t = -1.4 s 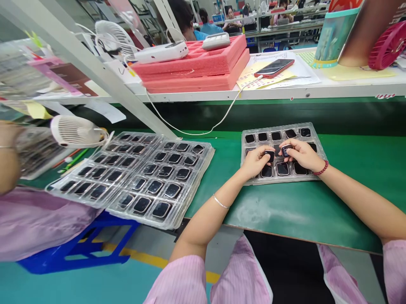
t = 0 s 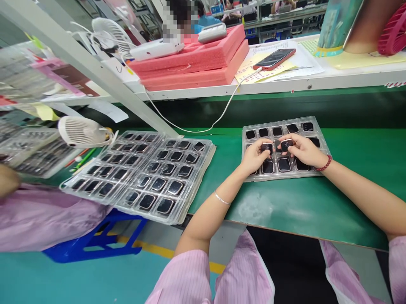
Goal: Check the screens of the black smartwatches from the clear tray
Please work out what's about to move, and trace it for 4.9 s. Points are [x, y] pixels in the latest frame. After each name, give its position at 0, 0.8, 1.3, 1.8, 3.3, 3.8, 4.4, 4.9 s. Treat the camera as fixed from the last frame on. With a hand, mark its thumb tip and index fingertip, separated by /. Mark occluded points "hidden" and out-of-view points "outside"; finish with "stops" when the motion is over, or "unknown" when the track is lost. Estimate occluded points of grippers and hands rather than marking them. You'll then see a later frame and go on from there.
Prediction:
right hand: [286, 151]/[278, 142] [286, 152]/[279, 141] [285, 153]/[277, 143] [283, 151]/[277, 144] [282, 153]/[280, 149] [283, 154]/[277, 146] [285, 154]/[278, 146] [282, 154]/[281, 150]

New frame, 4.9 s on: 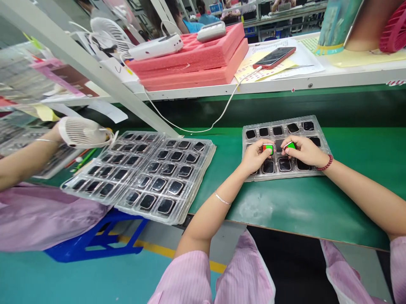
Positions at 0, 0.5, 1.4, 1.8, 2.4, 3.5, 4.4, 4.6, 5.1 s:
black smartwatch: [268, 149] [269, 147] [268, 146] [268, 148] [268, 148] [257, 136] [269, 147] stops
black smartwatch: [290, 147] [290, 147] [288, 147] [287, 146] [286, 148] [302, 129] [289, 147] stops
left hand: [276, 149]/[274, 145] [270, 144]/[273, 141] [269, 155]/[272, 139] [272, 151]/[273, 141] [272, 155]/[272, 142] [250, 127]/[267, 138] [274, 153]/[274, 142] stops
right hand: [283, 153]/[282, 149] [281, 150]/[283, 150] [285, 153]/[279, 144] [287, 155]/[278, 144] [286, 154]/[277, 144] [312, 114]/[289, 133] [284, 155]/[282, 146] stops

